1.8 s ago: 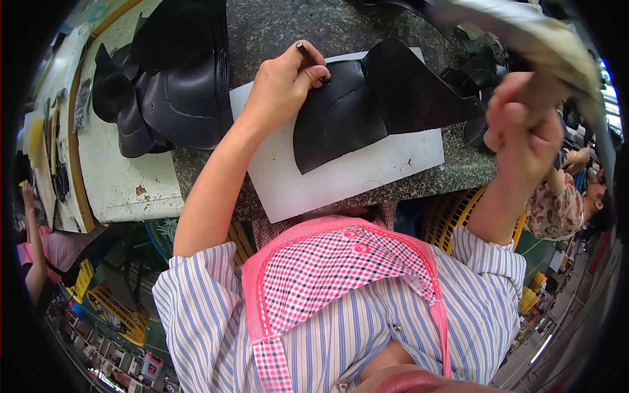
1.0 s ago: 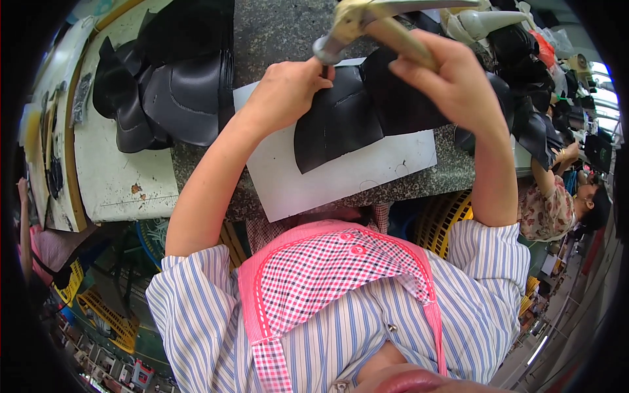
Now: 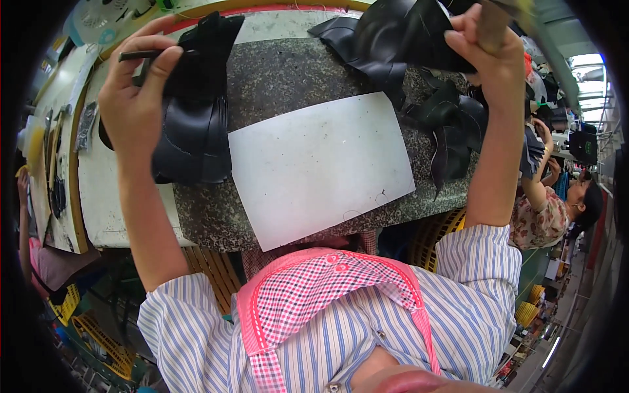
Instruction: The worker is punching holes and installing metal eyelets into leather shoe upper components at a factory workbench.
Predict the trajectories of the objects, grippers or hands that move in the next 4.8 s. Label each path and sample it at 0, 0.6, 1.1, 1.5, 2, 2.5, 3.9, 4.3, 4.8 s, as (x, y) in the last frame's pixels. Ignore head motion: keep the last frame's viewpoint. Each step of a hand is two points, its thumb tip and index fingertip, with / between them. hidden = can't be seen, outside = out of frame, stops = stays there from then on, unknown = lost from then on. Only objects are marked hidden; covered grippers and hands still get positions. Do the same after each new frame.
wooden-handled hammer: (494, 22) (421, 112) (496, 96) (372, 90) (400, 48) (425, 24) (366, 167) (358, 159) (394, 72)
thin metal hole punch: (141, 54) (276, 125) (283, 124) (271, 122) (272, 124) (326, 130) (274, 138) (277, 117) (279, 115)
black leather shoe upper: (403, 39) (339, 151) (339, 151) (339, 151) (339, 151) (352, 152) (218, 107) stops
black leather shoe upper: (339, 37) (339, 37) (339, 37) (339, 37) (339, 37) (378, 45) (340, 145) stops
left hand: (180, 42)/(179, 35) (294, 135)/(289, 128) (289, 134)/(287, 135) (283, 134)/(282, 133) (293, 140)/(287, 134) (329, 147)/(325, 141) (296, 143)/(288, 142) (290, 124)/(286, 122) (294, 125)/(288, 125)
right hand: (472, 49)/(485, 50) (417, 125)/(420, 108) (446, 133)/(443, 120) (376, 127)/(383, 111) (388, 71)/(397, 65) (408, 52)/(418, 46) (376, 183)/(377, 168) (370, 177)/(371, 160) (390, 106)/(393, 94)

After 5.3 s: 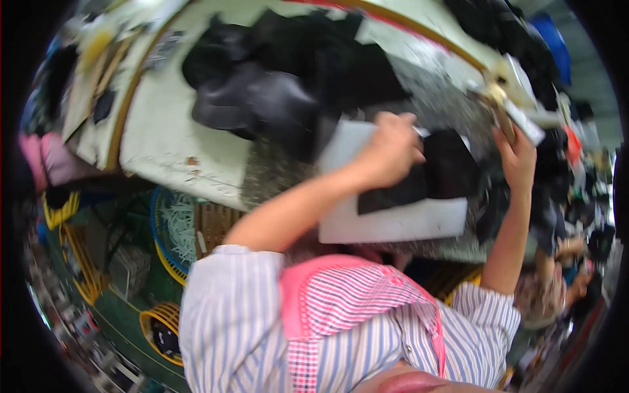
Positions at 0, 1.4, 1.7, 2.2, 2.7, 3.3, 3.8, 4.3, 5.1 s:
wooden-handled hammer: (503, 116) (464, 115) stops
thin metal hole punch: hidden (200, 27) (190, 15) outside (415, 39) hidden hidden hidden (386, 78)
black leather shoe upper: (428, 175) (328, 86) stops
small clear plastic bag: hidden hidden hidden outside (446, 76) (407, 96) (411, 111) (404, 110) (425, 84)
left hand: (415, 154)/(411, 149) (211, 29)/(206, 35) (203, 16)/(204, 16) outside (430, 52)/(428, 53) (366, 78)/(366, 66) (384, 112)/(393, 98) (395, 97)/(380, 81) (410, 88)/(406, 87)
right hand: (494, 130)/(496, 118) (314, 133)/(300, 84) (338, 86)/(344, 51) (394, 43)/(397, 22) (474, 72)/(465, 68) (427, 102)/(422, 84) (438, 119)/(440, 92) (428, 111)/(429, 108) (439, 92)/(437, 90)

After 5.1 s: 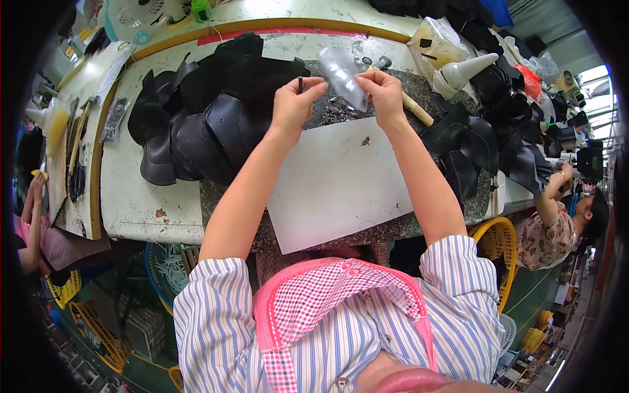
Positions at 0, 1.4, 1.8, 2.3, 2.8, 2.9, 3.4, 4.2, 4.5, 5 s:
thin metal hole punch: (301, 85) (319, 145) (330, 154) (316, 154) (318, 178) (320, 174) (289, 172) (209, 146) (219, 148) (224, 154)
black leather shoe upper: (246, 103) (246, 103) (246, 103) (246, 103) (246, 103) (246, 103) (246, 103) (250, 139) (246, 134) (246, 134)
small clear plastic bag: (343, 77) (384, 51) stops
small metal eyelet fitting: hidden (368, 137) (352, 166) (335, 162) (345, 182) (342, 179) (310, 173) (246, 143) (252, 147) (256, 151)
left hand: (325, 85)/(323, 86) (329, 149)/(327, 141) (348, 162)/(346, 167) (332, 162)/(340, 165) (344, 192)/(344, 168) (340, 188)/(341, 169) (298, 173)/(290, 162) (229, 137)/(235, 137) (238, 138)/(242, 140) (243, 140)/(248, 140)
right hand: (359, 78)/(358, 78) (368, 142)/(370, 134) (353, 173)/(360, 164) (348, 167)/(346, 157) (349, 175)/(347, 175) (350, 171)/(346, 172) (320, 165)/(317, 166) (254, 142)/(254, 135) (258, 146)/(258, 139) (259, 151)/(265, 145)

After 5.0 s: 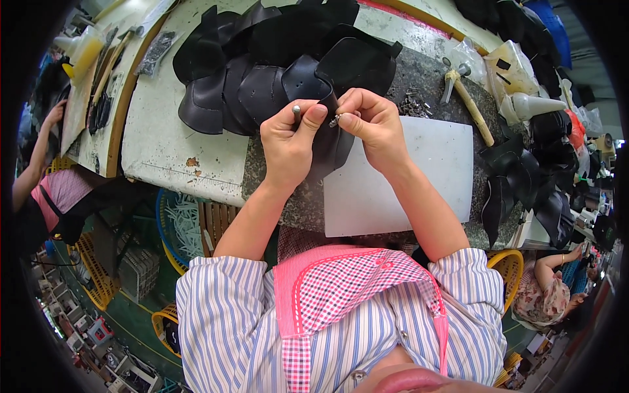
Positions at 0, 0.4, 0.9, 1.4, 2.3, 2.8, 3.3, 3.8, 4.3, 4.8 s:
thin metal hole punch: (297, 115) (300, 113) (336, 184) (341, 202) hidden hidden hidden (380, 147) (378, 140) (374, 153)
black leather shoe upper: hidden hidden (330, 77) (330, 77) (336, 61) (326, 72) (364, 172) (392, 189) stops
black leather shoe upper: (339, 103) (352, 124) (387, 150) (387, 171) (458, 40) (429, 70) stops
small metal eyelet fitting: (334, 122) (341, 125) (357, 127) (365, 150) hidden hidden hidden hidden hidden hidden
small metal eyelet fitting: hidden hidden hidden hidden hidden hidden (432, 69) (419, 118) (421, 148) (412, 173)
left hand: (325, 106)/(327, 107) (337, 109)/(335, 102) (343, 141)/(346, 141) (356, 155)/(354, 161) (374, 103)/(371, 68) (307, 76)/(317, 37) (358, 140)/(377, 135) (413, 134)/(418, 117) (416, 146)/(414, 148) (415, 160)/(420, 154)
right hand: (339, 123)/(344, 118) (356, 114)/(353, 84) (376, 146)/(391, 134) (381, 168)/(404, 155) (446, 21)/(456, 6) (390, 92)/(392, 83) (437, 69)/(430, 59) (422, 127)/(428, 113) (420, 161)/(429, 149) (410, 174)/(419, 165)

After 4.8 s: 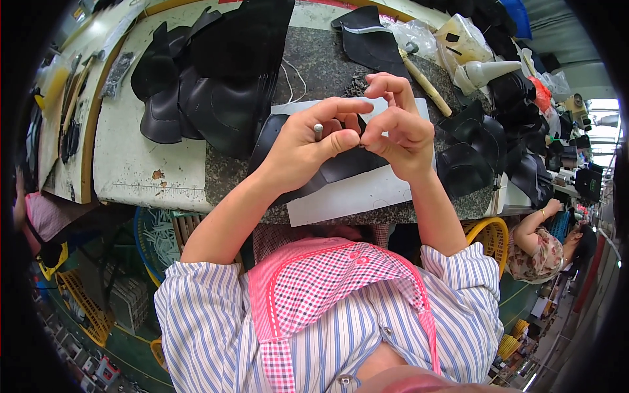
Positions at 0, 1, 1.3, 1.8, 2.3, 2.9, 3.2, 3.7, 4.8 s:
thin metal hole punch: (318, 132) (263, 148) (251, 152) (264, 164) (278, 170) (279, 165) (302, 211) (294, 175) hidden
black leather shoe upper: (339, 162) (302, 166) (298, 172) (298, 175) (305, 173) (310, 183) (319, 195) (317, 191) (365, 15)
small metal eyelet fitting: (361, 144) (295, 146) (289, 154) (294, 160) (302, 165) (305, 167) (307, 171) hidden hidden
left hand: (360, 130)/(366, 125) (291, 155)/(276, 128) (287, 168)/(279, 155) (298, 173)/(286, 160) (301, 174)/(298, 162) (294, 171)/(295, 158) (297, 181)/(302, 175) (309, 178)/(305, 170) (306, 9)/outside
right hand: (359, 146)/(367, 136) (300, 144)/(299, 137) (296, 157)/(298, 152) (298, 162)/(303, 158) (301, 149)/(307, 124) (315, 165)/(318, 153) (324, 177)/(327, 169) (335, 183)/(338, 177) outside

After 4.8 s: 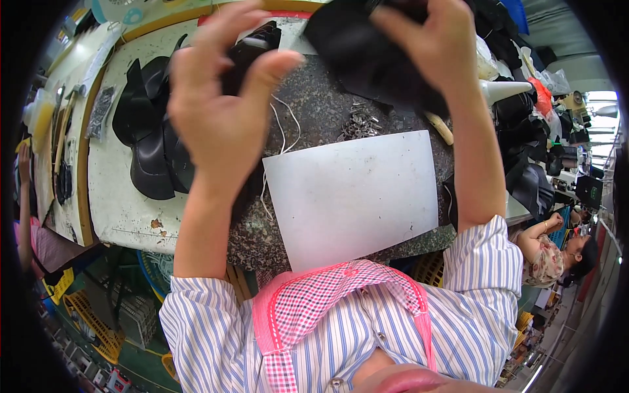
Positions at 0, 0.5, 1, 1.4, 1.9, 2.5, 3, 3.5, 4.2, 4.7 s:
thin metal hole punch: hidden hidden hidden hidden hidden (336, 154) (327, 167) (319, 169) (331, 173) (309, 173)
black leather shoe upper: (369, 54) (367, 49) (368, 23) (370, 32) stops
stack of black leather uppers: (246, 88) (226, 123) (251, 119) (289, 117) (285, 104) (263, 112) stops
small metal eyelet fitting: hidden hidden hidden hidden hidden (376, 137) (362, 184) (356, 177) (365, 185) (350, 192)
left hand: (295, 55)/(267, 25) (197, 113)/(174, 106) (247, 109)/(210, 74) (302, 111)/(309, 54) (288, 90)/(266, 41) (366, 154)/(362, 133) (355, 174)/(356, 180) (344, 168)/(350, 176) (360, 195)/(361, 169) (345, 194)/(340, 188)
right hand: (386, 22)/(400, 7) (363, 53)/(366, 45) (376, 16)/outside (369, 104)/(365, 94) (359, 96)/(356, 85) (387, 136)/(382, 132) (366, 194)/(369, 179) (356, 184)/(360, 173) (373, 176)/(370, 174) (360, 181)/(355, 181)

